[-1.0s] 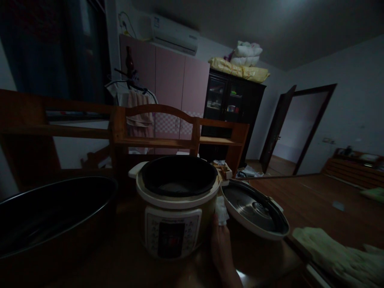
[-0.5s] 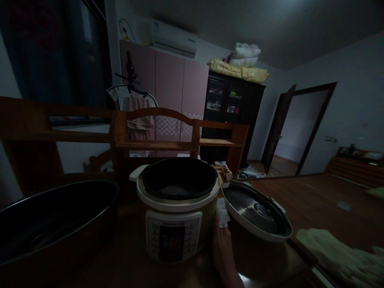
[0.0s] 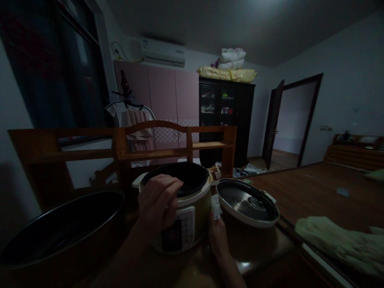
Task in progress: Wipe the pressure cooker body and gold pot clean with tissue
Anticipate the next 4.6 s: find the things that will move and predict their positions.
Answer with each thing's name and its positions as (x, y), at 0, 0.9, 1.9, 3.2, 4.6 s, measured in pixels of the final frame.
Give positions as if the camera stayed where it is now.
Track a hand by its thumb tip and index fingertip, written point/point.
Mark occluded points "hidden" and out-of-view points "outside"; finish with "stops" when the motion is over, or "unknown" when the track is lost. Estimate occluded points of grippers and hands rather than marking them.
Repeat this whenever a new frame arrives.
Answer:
white tissue: (215, 207) (216, 207) (211, 195) (209, 216) (202, 206)
right hand: (211, 212)/(208, 205) (211, 213)/(213, 202) (202, 211)/(206, 194) (199, 224)/(196, 222) (186, 230)/(201, 204)

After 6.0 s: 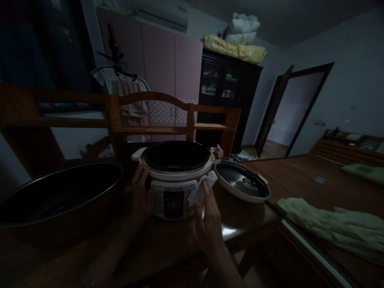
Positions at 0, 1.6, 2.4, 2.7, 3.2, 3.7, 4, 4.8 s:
white tissue: (203, 188) (207, 197) (214, 174) stops
right hand: (195, 203)/(205, 182) (203, 210)/(207, 193) (211, 187)/(211, 174) (213, 184)/(212, 172) (204, 194)/(211, 176) (208, 190)/(210, 175) (208, 190)/(212, 175) (209, 188)/(214, 173)

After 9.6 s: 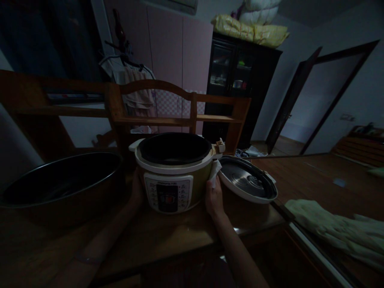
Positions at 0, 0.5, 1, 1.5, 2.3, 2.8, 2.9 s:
white tissue: (215, 171) (206, 175) (214, 170) (204, 176) (202, 178) (214, 172) (214, 172)
right hand: (210, 182)/(212, 168) (195, 194)/(201, 174) (203, 187)/(211, 169) (193, 197)/(200, 175) (192, 199)/(196, 177) (204, 186)/(210, 170) (205, 184)/(209, 171)

